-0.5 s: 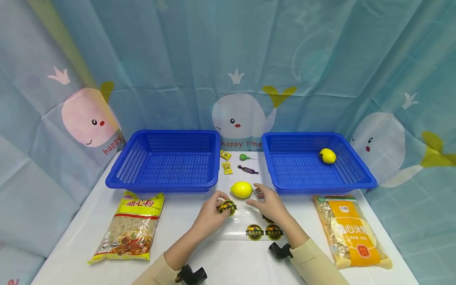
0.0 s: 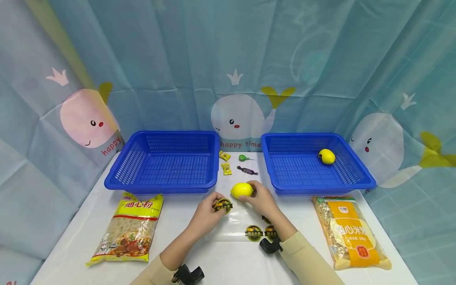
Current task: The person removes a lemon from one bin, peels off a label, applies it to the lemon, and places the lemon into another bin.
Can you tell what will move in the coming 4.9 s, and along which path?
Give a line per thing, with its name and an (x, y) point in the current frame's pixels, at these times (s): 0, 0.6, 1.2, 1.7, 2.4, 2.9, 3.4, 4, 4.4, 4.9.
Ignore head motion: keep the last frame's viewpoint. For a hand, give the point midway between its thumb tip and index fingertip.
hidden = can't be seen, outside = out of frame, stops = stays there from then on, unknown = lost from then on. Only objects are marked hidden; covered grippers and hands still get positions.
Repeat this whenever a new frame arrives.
yellow lemon: (242, 191) (243, 198) (242, 201) (243, 200) (244, 200) (246, 200) (246, 199) (250, 199) stops
round black and gold sticker: (223, 206) (228, 203) (230, 202) (231, 201) (237, 200) (239, 199) (243, 198) (247, 197) (247, 202) (251, 201)
left hand: (221, 208) (229, 204) (230, 203) (232, 203) (232, 204) (233, 203) (234, 199) (238, 198) (243, 203) (245, 206)

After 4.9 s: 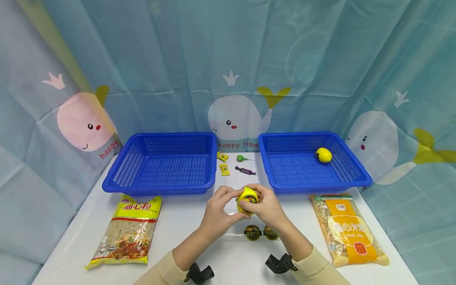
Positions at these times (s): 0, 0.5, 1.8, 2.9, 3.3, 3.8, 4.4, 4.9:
yellow lemon: (247, 201) (246, 201) (241, 199) (243, 202) (243, 199) (251, 197) (275, 175) (300, 175)
round black and gold sticker: (249, 200) (247, 202) (239, 196) (242, 202) (243, 199) (250, 195) (274, 171) hidden
left hand: (243, 205) (241, 205) (237, 191) (238, 197) (239, 194) (247, 190) (270, 167) (273, 167)
right hand: (237, 199) (235, 194) (242, 187) (314, 164) (349, 158) (362, 170) (363, 172) unknown

